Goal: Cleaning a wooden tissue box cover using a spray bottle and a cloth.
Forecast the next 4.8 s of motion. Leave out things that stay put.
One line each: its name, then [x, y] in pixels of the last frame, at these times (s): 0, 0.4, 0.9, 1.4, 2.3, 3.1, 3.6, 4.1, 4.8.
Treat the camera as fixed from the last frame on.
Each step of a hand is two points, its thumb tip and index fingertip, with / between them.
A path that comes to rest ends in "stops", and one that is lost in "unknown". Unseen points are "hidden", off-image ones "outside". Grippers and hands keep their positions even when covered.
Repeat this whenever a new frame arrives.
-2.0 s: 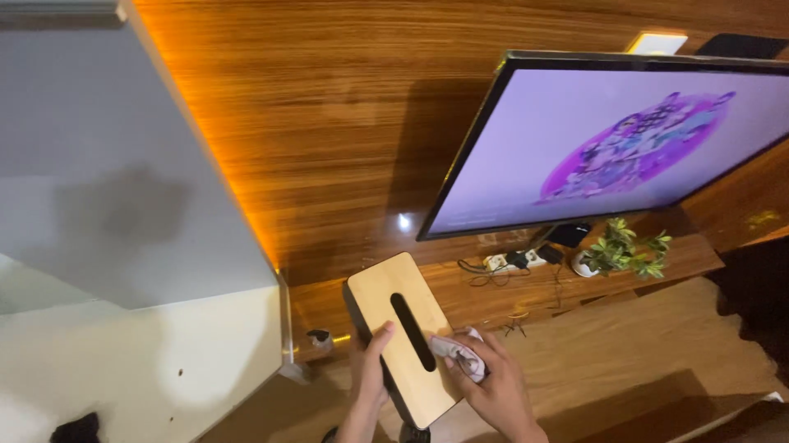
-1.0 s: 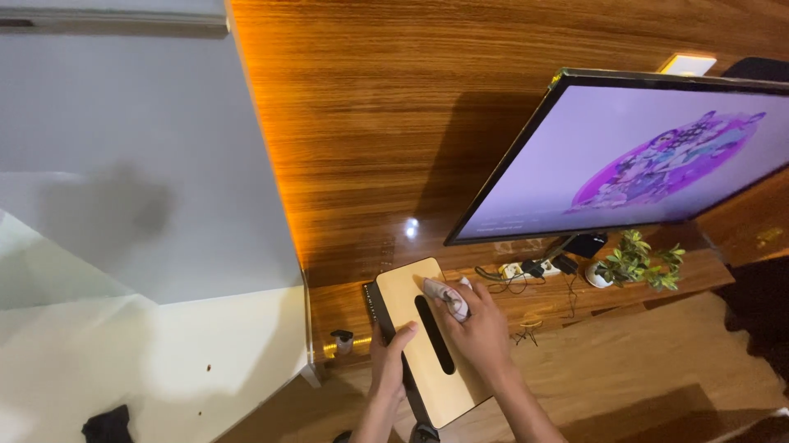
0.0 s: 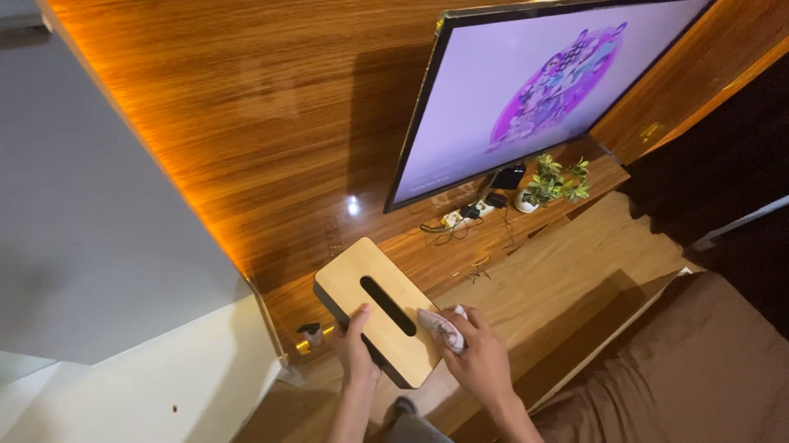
black tissue box with wooden lid: [382, 311] [387, 305] [392, 298] [398, 307] [409, 294] [432, 289] [431, 287] [442, 287] [446, 294]
white and pink checked cloth: [444, 329] [454, 326] [462, 333] [473, 310] [493, 329] [537, 278] [531, 331] [538, 323] [557, 305]
left hand: [366, 307]/[358, 300] [368, 304]/[357, 296] [376, 302]/[362, 296] [390, 320]/[386, 315] [396, 303]/[385, 293] [417, 293]/[411, 285] [413, 289]/[413, 282] [421, 290]/[425, 286] [424, 295]/[429, 291]
right hand: [435, 333]/[436, 312] [448, 332]/[449, 309] [459, 345]/[453, 322] [471, 322]/[462, 297] [485, 339]/[483, 313] [524, 280]/[529, 268] [514, 334]/[525, 314] [522, 324]/[529, 308] [542, 302]/[549, 289]

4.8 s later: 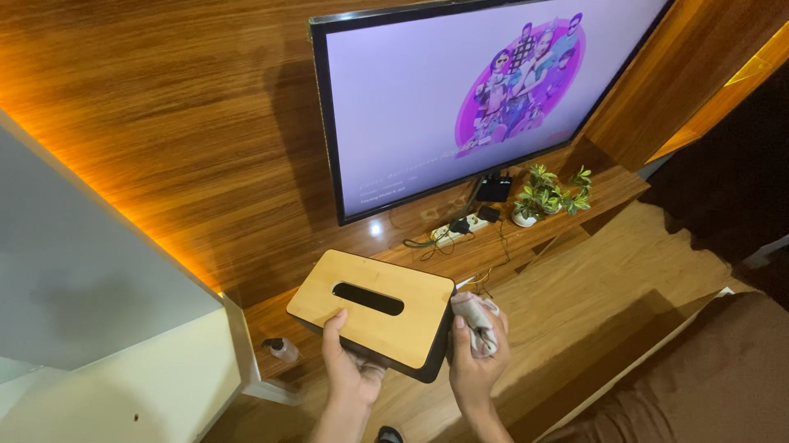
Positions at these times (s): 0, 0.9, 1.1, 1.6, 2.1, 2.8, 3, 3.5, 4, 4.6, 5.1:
black tissue box with wooden lid: [371, 311] [378, 303] [376, 303] [377, 300] [377, 298] [386, 289] [387, 288] [389, 281] [354, 294] [330, 291] [326, 287]
white and pink checked cloth: [476, 322] [474, 331] [469, 335] [460, 349] [465, 351] [475, 328] [474, 322] [456, 326] [434, 304] [422, 287] [387, 295]
left hand: [339, 312]/[360, 308] [348, 304]/[368, 299] [346, 304]/[367, 300] [346, 300]/[365, 296] [350, 303]/[370, 296] [378, 312]/[376, 301] [381, 312]/[372, 307] [313, 316]/[339, 298] [290, 307]/[286, 286] [264, 304]/[272, 286] [263, 305]/[277, 290]
right hand: [460, 319]/[469, 305] [460, 327]/[467, 311] [455, 332]/[463, 316] [445, 346]/[455, 328] [459, 340]/[466, 327] [460, 317]/[467, 303] [464, 312]/[463, 297] [464, 297]/[454, 288] [430, 283]/[432, 273] [407, 278]/[429, 274] [363, 296]/[375, 288]

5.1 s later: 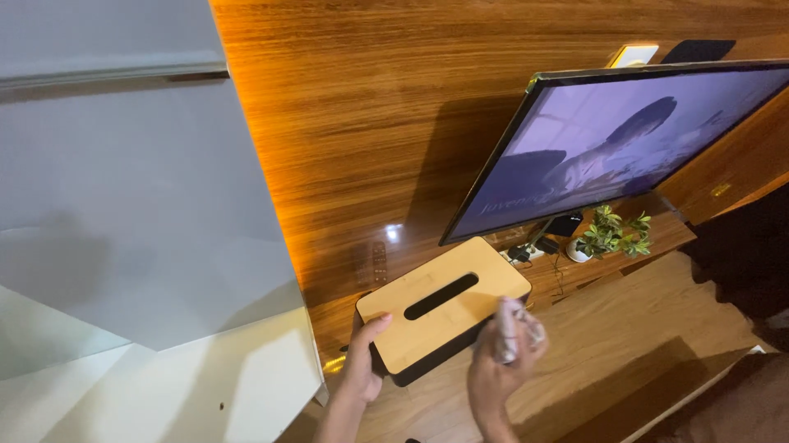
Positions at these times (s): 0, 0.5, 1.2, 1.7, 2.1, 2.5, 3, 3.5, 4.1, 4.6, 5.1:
black tissue box with wooden lid: [443, 308] [436, 305] [450, 321] [449, 319] [451, 317] [451, 317] [454, 319] [466, 330] [471, 340] [465, 332] [489, 336]
white and pink checked cloth: [514, 329] [461, 351] [541, 331] [497, 355] [489, 360] [483, 363] [481, 369] [517, 370] [551, 366] [477, 387] [471, 405]
left hand: [388, 317]/[385, 301] [383, 318]/[393, 313] [394, 330]/[399, 324] [396, 327]/[400, 324] [395, 326]/[403, 323] [399, 327]/[400, 326] [398, 330]/[406, 324] [410, 335]/[419, 333] [411, 342]/[422, 338] [406, 338]/[419, 331] [426, 340]/[449, 343]
right hand: [488, 325]/[500, 319] [440, 354]/[451, 341] [521, 326]/[532, 314] [470, 352]/[485, 342] [466, 359]/[481, 348] [458, 365]/[474, 352] [458, 370]/[473, 359] [489, 368]/[506, 357] [528, 361]/[545, 351] [486, 383]/[498, 371] [454, 405]/[465, 395]

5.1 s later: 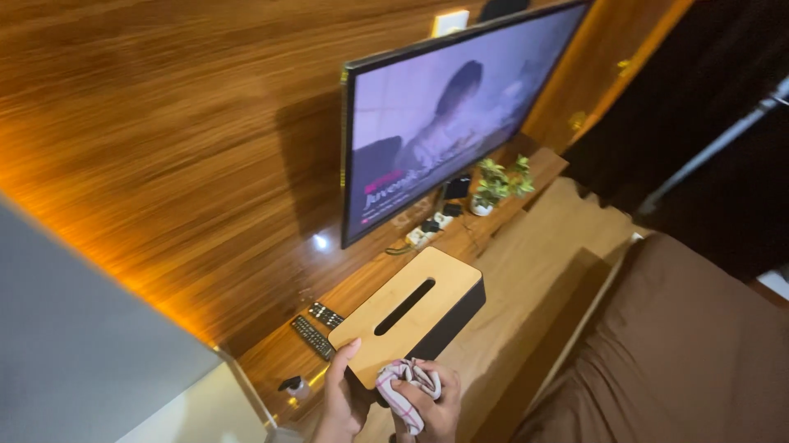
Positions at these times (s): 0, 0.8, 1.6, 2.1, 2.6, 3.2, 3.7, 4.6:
black tissue box with wooden lid: [409, 316] [444, 325] [439, 320] [442, 322] [441, 322] [442, 324] [439, 328] [431, 324]
white and pink checked cloth: [406, 389] [475, 362] [438, 383] [448, 380] [445, 382] [443, 387] [449, 384] [431, 387]
left hand: [350, 344]/[376, 338] [388, 336]/[405, 331] [381, 337]/[398, 329] [384, 338]/[406, 335] [382, 338]/[402, 334] [382, 340]/[405, 338] [380, 345]/[399, 340] [372, 342]/[392, 339]
right hand: [392, 395]/[397, 382] [452, 364]/[464, 352] [419, 387]/[429, 374] [426, 382]/[439, 372] [426, 384]/[436, 373] [424, 389]/[435, 377] [427, 386]/[438, 375] [414, 390]/[424, 375]

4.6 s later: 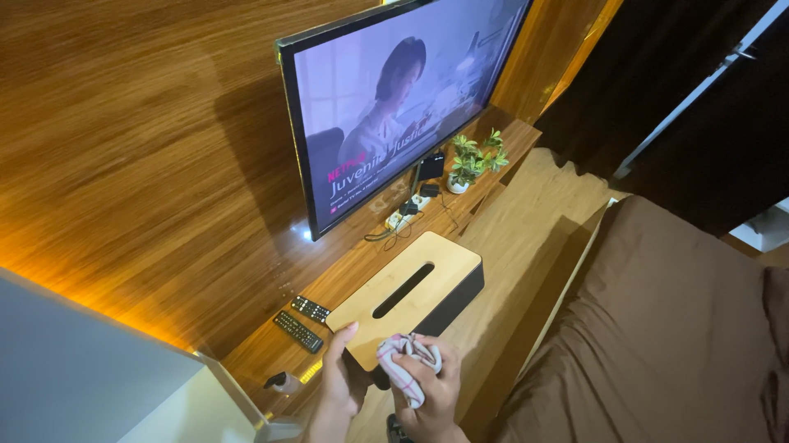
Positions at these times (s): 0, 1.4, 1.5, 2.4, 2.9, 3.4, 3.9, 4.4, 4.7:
black tissue box with wooden lid: [407, 303] [390, 301] [388, 299] [375, 291] [384, 295] [389, 297] stops
white and pink checked cloth: [407, 364] [436, 315] [425, 324] [371, 387] [413, 347] [427, 334] [389, 381] [416, 344] [442, 323]
left hand: [348, 327]/[370, 321] [339, 330]/[333, 311] [338, 329]/[334, 312] [323, 323]/[347, 315] [328, 325]/[350, 316] [334, 326]/[353, 317] [332, 331]/[352, 320] [331, 331]/[354, 324] [336, 329]/[348, 320]
right hand: [391, 369]/[398, 354] [419, 319]/[426, 304] [411, 331]/[416, 314] [369, 403]/[358, 382] [399, 358]/[399, 344] [416, 342]/[419, 324] [370, 392]/[378, 374] [394, 350]/[403, 336] [431, 318]/[435, 313]

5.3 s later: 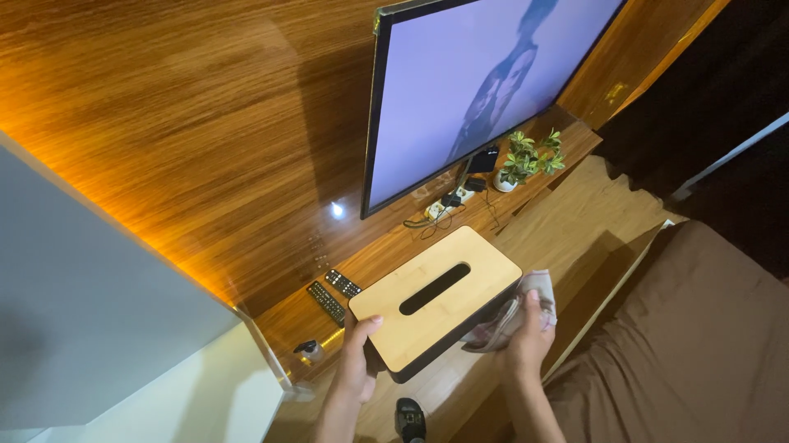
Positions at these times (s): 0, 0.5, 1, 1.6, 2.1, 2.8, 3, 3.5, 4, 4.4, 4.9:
black tissue box with wooden lid: [435, 299] [443, 305] [450, 313] [447, 311] [415, 319] [427, 324] [418, 327] [406, 328] [406, 330] [408, 329] [393, 321]
white and pink checked cloth: [518, 314] [505, 334] [486, 361] [464, 368] [453, 369] [453, 364] [456, 346] [446, 350] [448, 363] [452, 358] [441, 366]
left hand: [377, 319]/[369, 296] [377, 321]/[371, 293] [385, 326]/[380, 297] [400, 333]/[389, 283] [467, 384]/[411, 277] [439, 352]/[400, 276] [428, 342]/[396, 272] [404, 337]/[400, 276] [405, 340]/[390, 275] [407, 334]/[385, 276] [395, 325]/[375, 270]
right hand: [536, 295]/[531, 289] [534, 295]/[514, 285] [531, 320]/[490, 305] [494, 319]/[458, 306] [477, 324]/[439, 317] [468, 318]/[442, 307] [462, 333]/[444, 313] [436, 358]/[448, 308] [440, 373]/[448, 325] [443, 367]/[447, 325] [437, 368]/[434, 338]

